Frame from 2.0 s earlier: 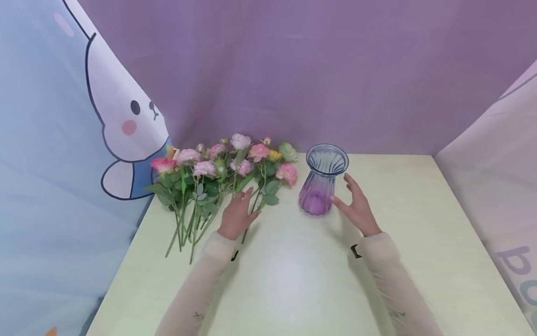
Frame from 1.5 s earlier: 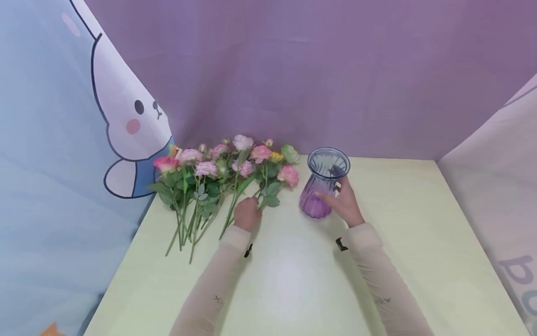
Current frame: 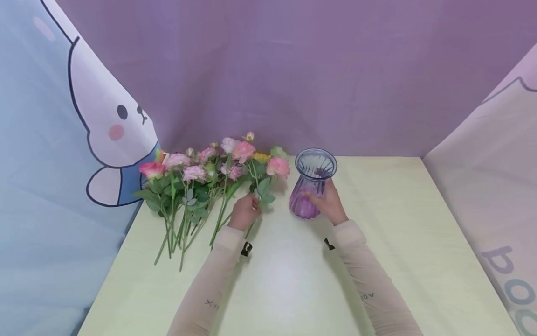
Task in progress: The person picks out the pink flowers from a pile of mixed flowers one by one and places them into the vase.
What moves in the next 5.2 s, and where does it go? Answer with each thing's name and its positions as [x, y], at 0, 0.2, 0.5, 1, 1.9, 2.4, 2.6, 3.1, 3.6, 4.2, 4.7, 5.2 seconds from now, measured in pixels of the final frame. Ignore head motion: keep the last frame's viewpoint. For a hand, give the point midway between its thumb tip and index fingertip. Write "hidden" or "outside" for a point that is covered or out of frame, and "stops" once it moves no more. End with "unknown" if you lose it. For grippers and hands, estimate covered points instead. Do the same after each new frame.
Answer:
coral-pink peony stem with two blooms and a bud: [260, 174] [257, 169] [259, 158] [267, 137] [272, 82] [258, 78] [256, 76] [282, 97] [301, 120] [314, 130] [308, 132] [321, 131]
left hand: [258, 208] [260, 201] [264, 190] [276, 175] [298, 128] [291, 114] [289, 110] [303, 131] [312, 149] [316, 164] [316, 165] [316, 169]

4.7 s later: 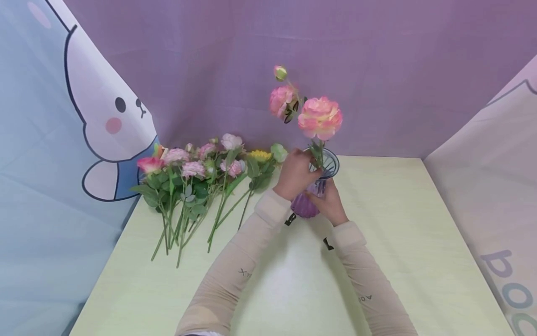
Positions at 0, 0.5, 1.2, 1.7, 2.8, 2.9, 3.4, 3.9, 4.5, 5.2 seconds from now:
coral-pink peony stem with two blooms and a bud: [310, 131] [324, 130] [335, 137] [333, 136] stops
left hand: [318, 164] [318, 168] [318, 169] [315, 168] [293, 151] [286, 153] [249, 167] [225, 177] [221, 186] [221, 191]

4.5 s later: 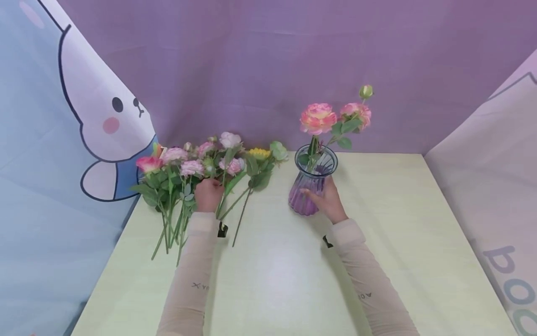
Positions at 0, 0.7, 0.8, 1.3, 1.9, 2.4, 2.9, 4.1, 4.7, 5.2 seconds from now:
single pale pink rose: [226, 162] [227, 162] [227, 162] [227, 161] [230, 148] [242, 127] [252, 97] [276, 67] [281, 61] [292, 73]
left hand: [219, 185] [220, 190] [219, 191] [220, 192] [227, 179] [241, 163] [256, 148] [289, 122] [298, 116] [303, 124]

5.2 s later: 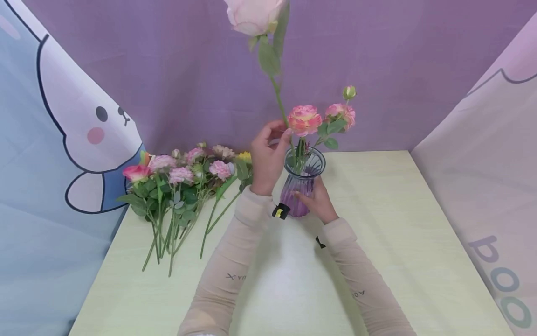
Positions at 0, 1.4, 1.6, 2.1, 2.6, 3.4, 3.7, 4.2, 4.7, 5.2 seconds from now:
single pale pink rose: [273, 77] [332, 121] [332, 122] [335, 126] [337, 129] [342, 138] [341, 139] [341, 143] [334, 153] [334, 153]
left hand: [288, 127] [307, 152] [307, 151] [308, 156] [307, 160] [306, 168] [304, 168] [302, 171] [309, 163] [258, 157]

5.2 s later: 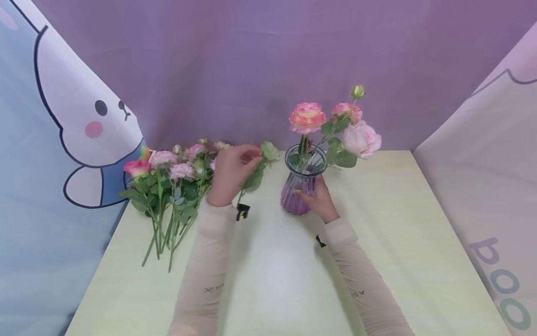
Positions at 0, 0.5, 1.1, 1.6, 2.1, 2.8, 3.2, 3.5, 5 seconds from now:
light pink peony stem with two blooms and a bud: [203, 175] [203, 175] [203, 175] [203, 175] [207, 174] [211, 166] [212, 159] [214, 145] [235, 85]
left hand: [260, 155] [211, 170] [195, 201] [197, 206] [199, 201] [202, 194] [207, 190] [213, 182] [256, 132]

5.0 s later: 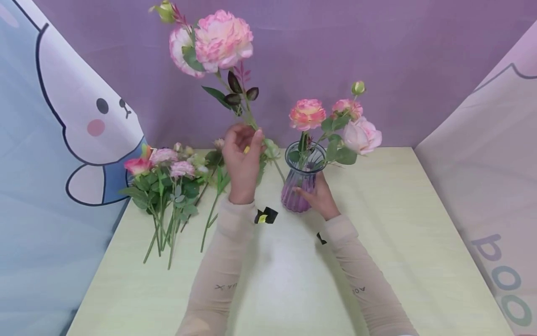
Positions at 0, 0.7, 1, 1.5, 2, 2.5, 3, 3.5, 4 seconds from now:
light pink peony stem with two blooms and a bud: [232, 82] [241, 70] [255, 75] [276, 90] [279, 103] [282, 112] [290, 118] [285, 123] [272, 136]
left hand: [255, 129] [268, 112] [276, 116] [288, 132] [292, 142] [294, 149] [298, 155] [301, 157] [295, 142]

